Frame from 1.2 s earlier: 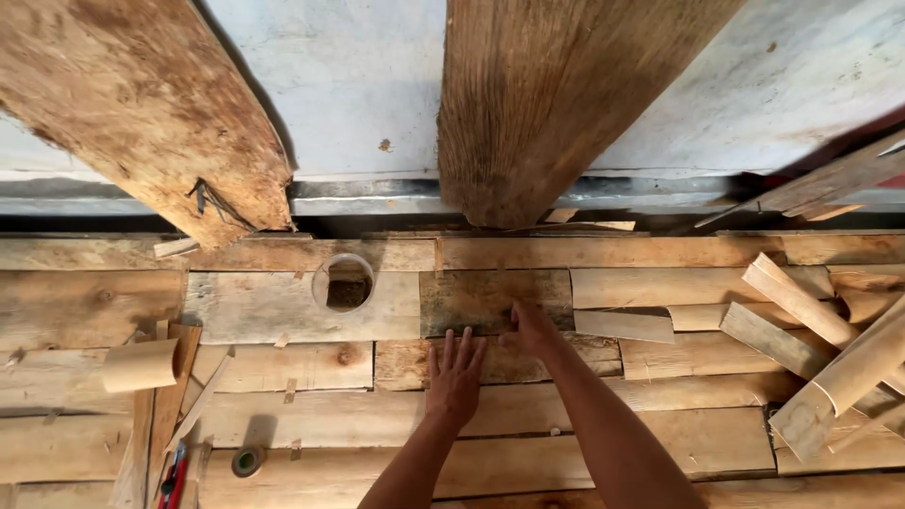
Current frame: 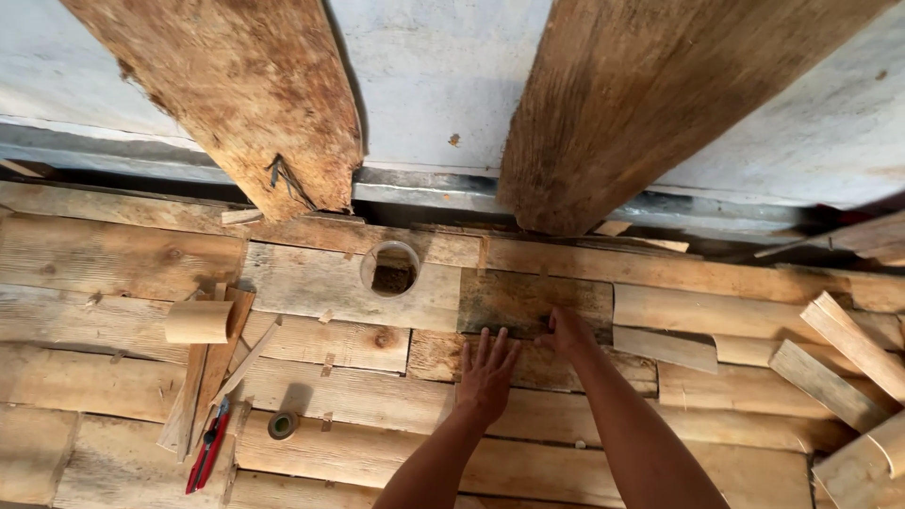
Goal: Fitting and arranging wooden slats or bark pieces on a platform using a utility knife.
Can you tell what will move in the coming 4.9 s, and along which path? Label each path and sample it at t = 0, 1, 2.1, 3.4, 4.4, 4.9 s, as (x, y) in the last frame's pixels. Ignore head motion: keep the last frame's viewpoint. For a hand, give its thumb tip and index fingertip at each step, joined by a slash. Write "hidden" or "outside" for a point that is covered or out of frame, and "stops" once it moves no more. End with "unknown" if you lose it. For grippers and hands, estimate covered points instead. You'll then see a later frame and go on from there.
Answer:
left hand: (495, 380)/(517, 339) (505, 379)/(472, 327) (500, 378)/(473, 328) (492, 374)/(465, 333) (424, 449)/(411, 453) (307, 434)/(282, 407)
right hand: (538, 331)/(553, 326) (541, 334)/(557, 327) (517, 335)/(522, 326) (519, 374)/(541, 342) (485, 450)/(488, 450) (439, 458)/(437, 445)

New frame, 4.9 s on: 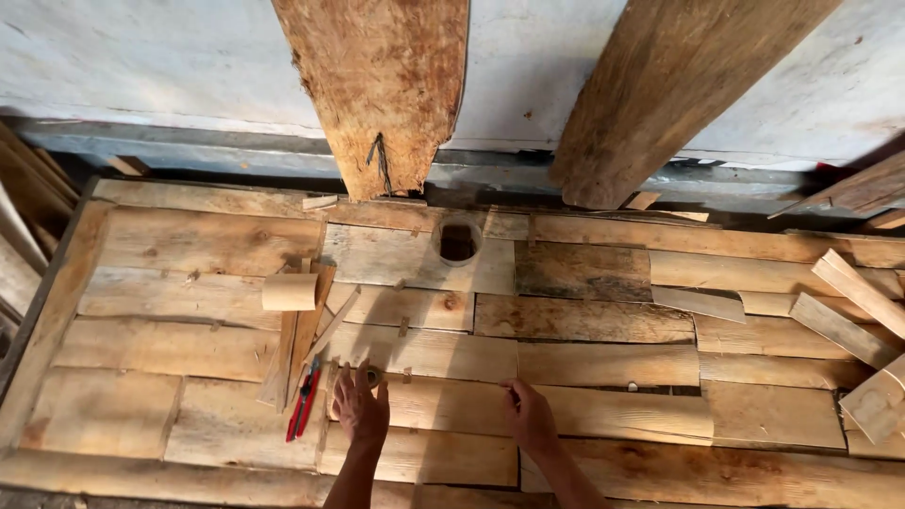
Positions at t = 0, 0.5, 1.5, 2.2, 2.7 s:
small roll of tape: (371, 376) (387, 375) (461, 389) (457, 398) (457, 398)
red utility knife: (304, 402) (304, 402) (304, 402) (304, 402) (336, 386)
left hand: (385, 383)/(364, 360) (401, 383)/(384, 361) (469, 400)/(460, 373) (328, 414)/(310, 401) (338, 402)/(325, 392)
right hand: (507, 392)/(503, 383) (477, 403)/(476, 391) (491, 390)/(491, 379) (423, 411)/(426, 411) (428, 408)/(429, 407)

